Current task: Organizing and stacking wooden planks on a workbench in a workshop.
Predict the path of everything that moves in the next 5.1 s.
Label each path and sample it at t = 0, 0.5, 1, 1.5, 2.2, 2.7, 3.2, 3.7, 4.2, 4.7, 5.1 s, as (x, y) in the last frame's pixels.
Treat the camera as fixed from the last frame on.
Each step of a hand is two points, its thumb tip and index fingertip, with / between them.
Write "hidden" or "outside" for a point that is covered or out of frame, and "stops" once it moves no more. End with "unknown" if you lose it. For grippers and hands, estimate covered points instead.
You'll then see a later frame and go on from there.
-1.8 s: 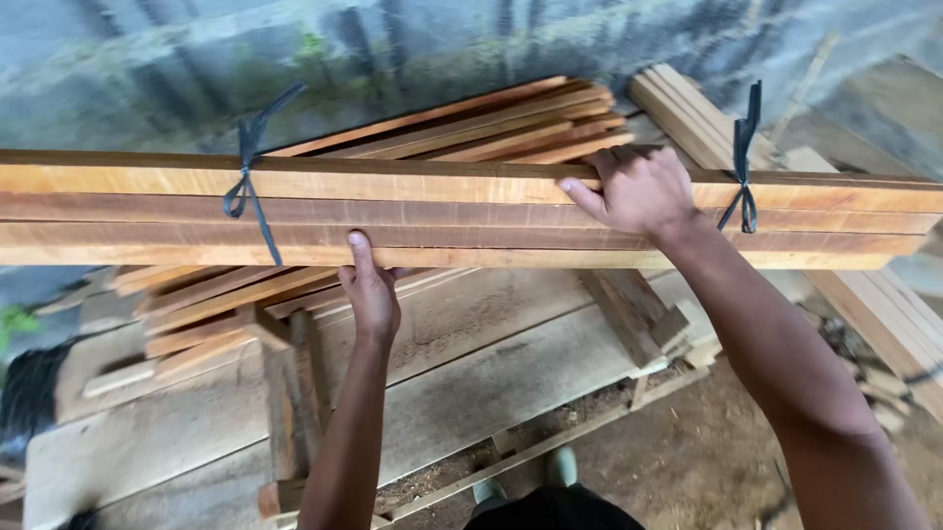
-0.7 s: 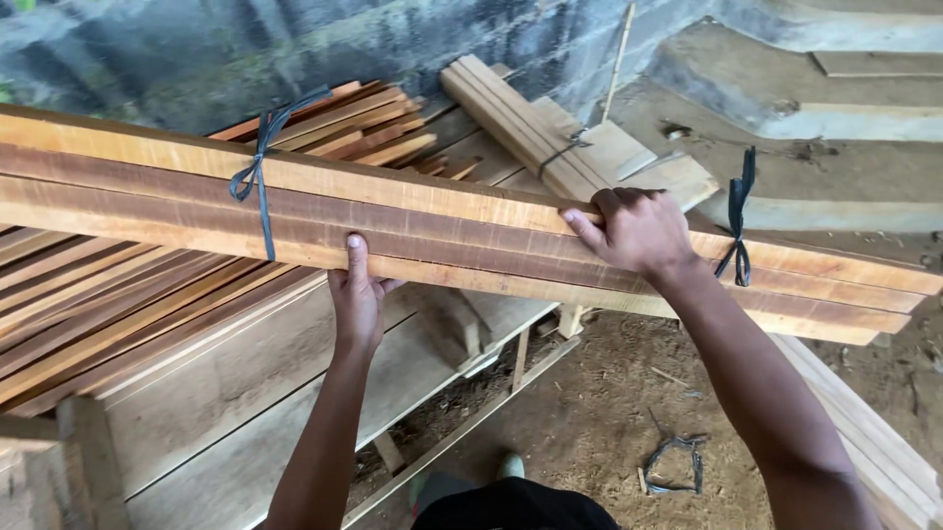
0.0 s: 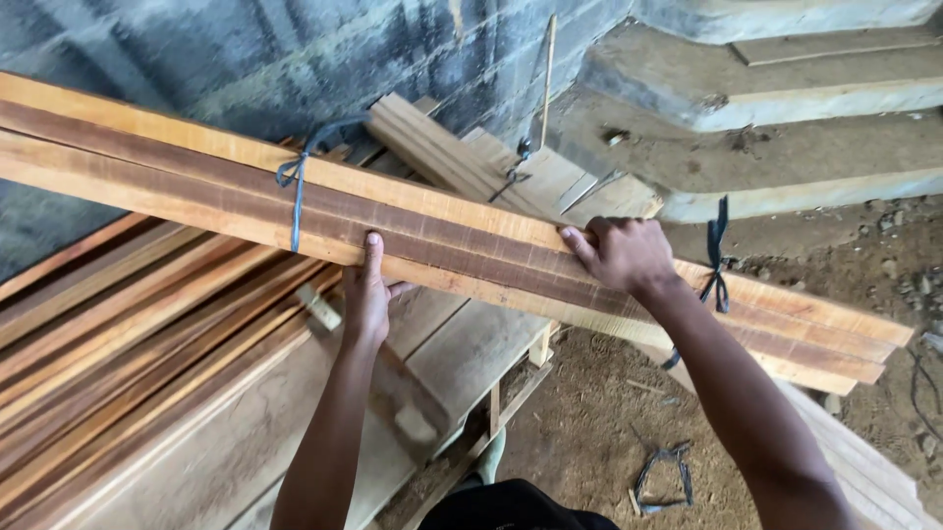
tied bundle of wooden planks: (471, 253) (495, 215) (531, 226) (545, 241) (551, 222) (542, 217) (545, 213) (551, 205) stops
left hand: (375, 229)/(370, 242) (427, 168)/(414, 185) (484, 161)/(467, 188) (491, 188)/(478, 210) (517, 198)/(480, 183) (505, 198)/(475, 181) (502, 193)/(486, 176) (483, 152)/(476, 132) (443, 233)/(428, 212) (314, 387)/(302, 360) outside
right hand: (567, 240)/(595, 247) (579, 198)/(600, 220) (602, 207)/(616, 236) (607, 215)/(618, 251) (549, 239)/(556, 178) (543, 224)/(547, 174) (539, 195)/(547, 167) (526, 145)/(533, 117) (478, 224)/(478, 184) (371, 336)/(372, 273) outside/(212, 447)

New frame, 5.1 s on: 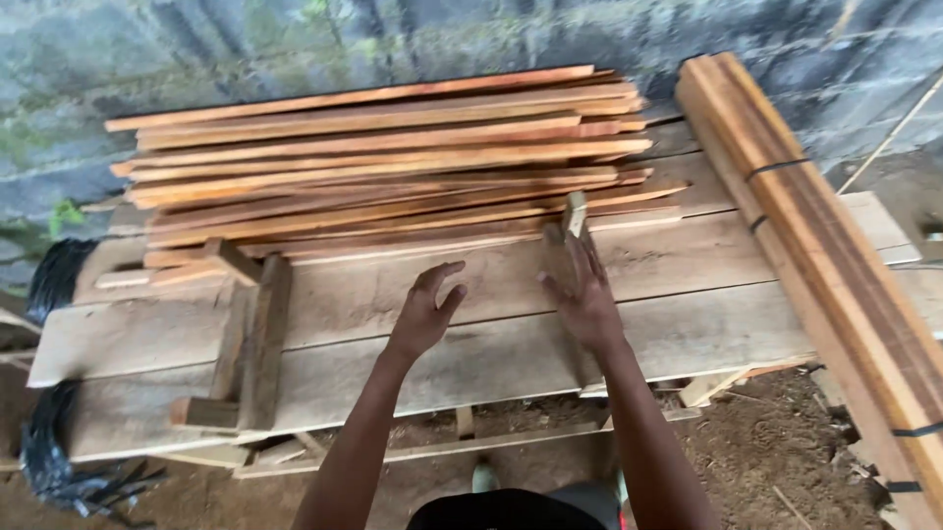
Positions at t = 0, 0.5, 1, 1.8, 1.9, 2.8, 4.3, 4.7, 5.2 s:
left hand: (464, 287)/(464, 265) (419, 273)/(420, 252) (433, 267)/(437, 256) (384, 246)/(376, 240) (392, 248)/(387, 244) (424, 253)/(423, 243) (443, 471)/(444, 472) (449, 514)/(452, 507) (444, 467)/(450, 461)
right hand: (531, 268)/(559, 223) (507, 273)/(529, 233) (460, 250)/(470, 239) (439, 238)/(446, 239) (440, 236)/(442, 240) (427, 243)/(431, 245) (444, 475)/(445, 472) (449, 485)/(452, 480) (477, 450)/(464, 430)

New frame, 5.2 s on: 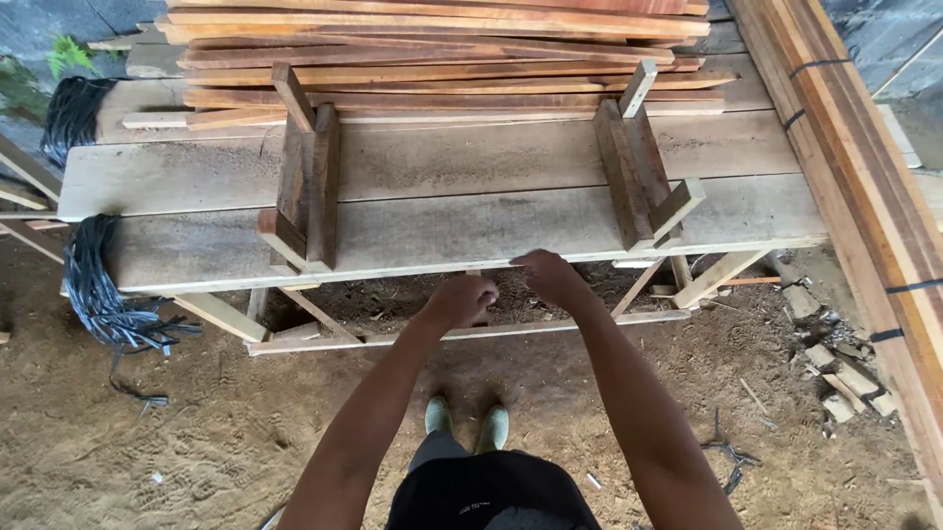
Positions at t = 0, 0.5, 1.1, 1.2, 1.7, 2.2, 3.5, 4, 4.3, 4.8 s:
left hand: (492, 295)/(495, 293) (472, 267)/(481, 252) (454, 279)/(454, 255) (452, 278)/(455, 252) (448, 281)/(451, 259) (424, 249)/(432, 234) (388, 101)/(394, 80) (396, 49)/(395, 22) (384, 32)/(387, 8) outside
right hand: (528, 275)/(512, 263) (522, 257)/(507, 240) (502, 274)/(489, 264) (513, 282)/(508, 282) (524, 274)/(513, 259) (520, 238)/(522, 205) (514, 83)/(514, 40) (537, 49)/(536, 4) (534, 23)/outside outside

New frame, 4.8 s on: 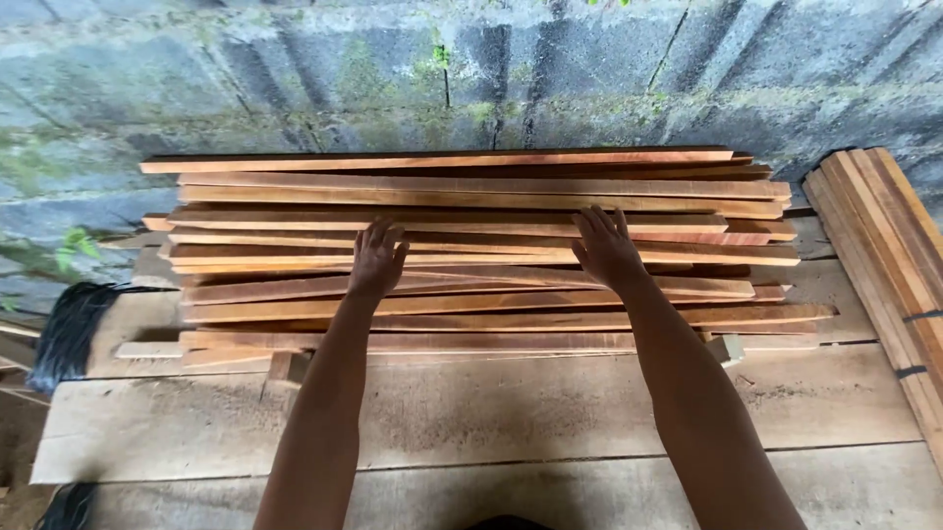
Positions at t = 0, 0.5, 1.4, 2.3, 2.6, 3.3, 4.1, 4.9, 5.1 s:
long reddish wooden plank: (439, 159) (439, 159) (467, 169) (498, 268) (507, 297) (513, 332) (512, 379) (509, 412) (505, 409)
left hand: (407, 245)/(405, 227) (395, 182)/(398, 163) (386, 150)/(384, 154) (363, 300)/(348, 275) (384, 336)/(365, 305) (380, 360)/(367, 342) (395, 428)/(377, 407) (425, 458)/(397, 431) (418, 445)/(397, 429)
right hand: (573, 244)/(574, 216) (587, 176)/(583, 156) (602, 151)/(615, 151) (695, 268)/(695, 255) (704, 315)/(706, 284) (697, 340)/(712, 330) (688, 399)/(708, 379) (658, 444)/(660, 414) (650, 427)/(655, 409)

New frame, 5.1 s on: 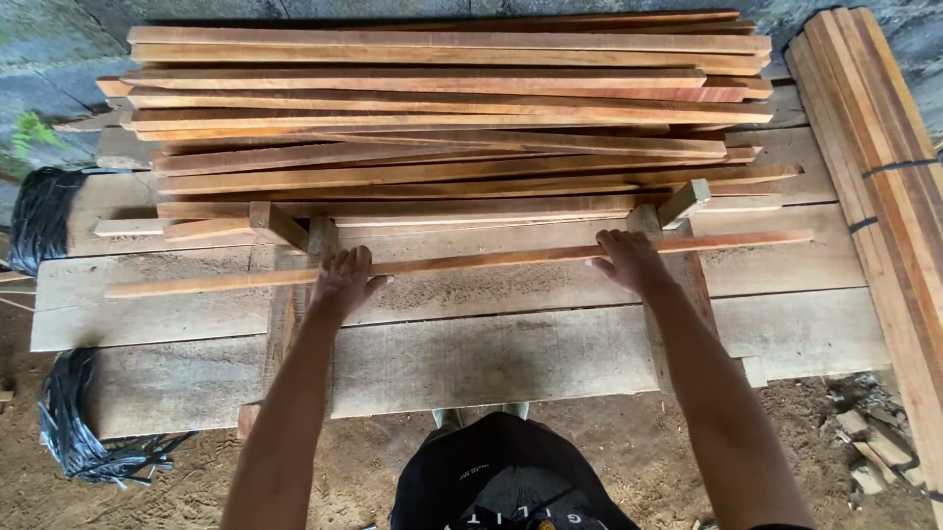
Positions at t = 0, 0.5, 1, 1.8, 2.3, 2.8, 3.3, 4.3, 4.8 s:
long reddish wooden plank: (469, 262) (468, 264) (462, 264) (453, 251) (457, 251) (457, 252) (462, 245) (455, 251) (456, 238)
left hand: (383, 281)/(363, 264) (387, 285)/(378, 263) (440, 265)/(425, 261) (415, 257)/(383, 251) (412, 245)/(393, 253) (409, 238)/(394, 252) (411, 237)/(397, 248) (412, 242)/(395, 252) (396, 236)/(378, 246)
right hand: (595, 261)/(601, 245) (579, 266)/(583, 243) (510, 270)/(528, 257) (518, 252)/(550, 241) (520, 247)/(548, 239) (520, 249)/(546, 239) (517, 240)/(545, 231) (516, 244)/(543, 239) (524, 220)/(546, 236)

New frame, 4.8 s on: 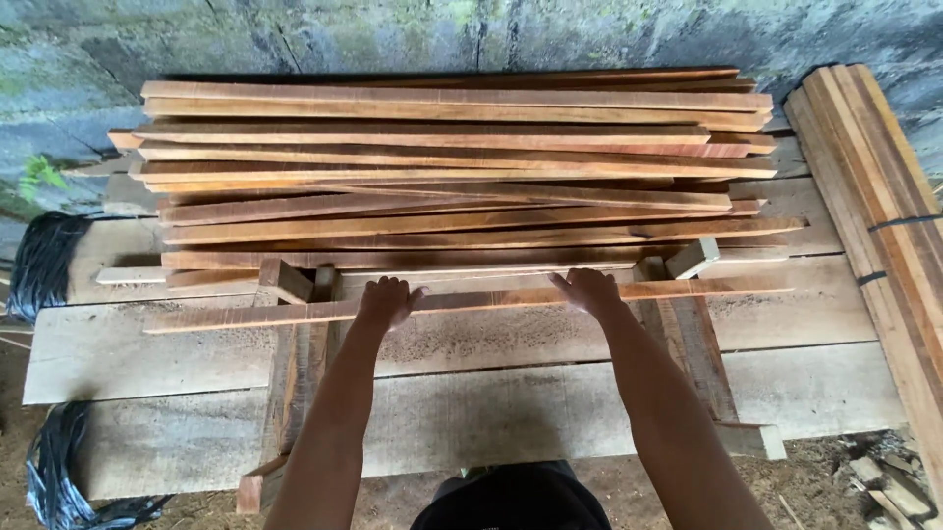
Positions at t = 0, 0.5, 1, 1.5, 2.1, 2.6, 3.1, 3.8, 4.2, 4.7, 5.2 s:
long brown wooden plank: (424, 134) (424, 134) (424, 134) (438, 138) (449, 166) (465, 206) (484, 228) (475, 242) (490, 274) (490, 296) (483, 297)
left hand: (421, 290)/(400, 299) (367, 198)/(362, 190) (332, 154)/(327, 124) (328, 153)/(319, 127) (328, 176)/(313, 154) (359, 224)/(336, 196) (353, 252)/(346, 216) (357, 260)/(344, 243) (379, 291)/(355, 275) (388, 315)/(371, 296) (391, 315)/(375, 295)
right hand: (550, 274)/(570, 288) (580, 189)/(585, 187) (573, 153)/(575, 119) (579, 158)/(584, 126) (614, 174)/(618, 152) (614, 214)/(629, 185) (637, 231)/(642, 203) (623, 233)/(637, 216) (620, 274)/(636, 248) (611, 298)/(624, 274) (604, 300)/(615, 276)

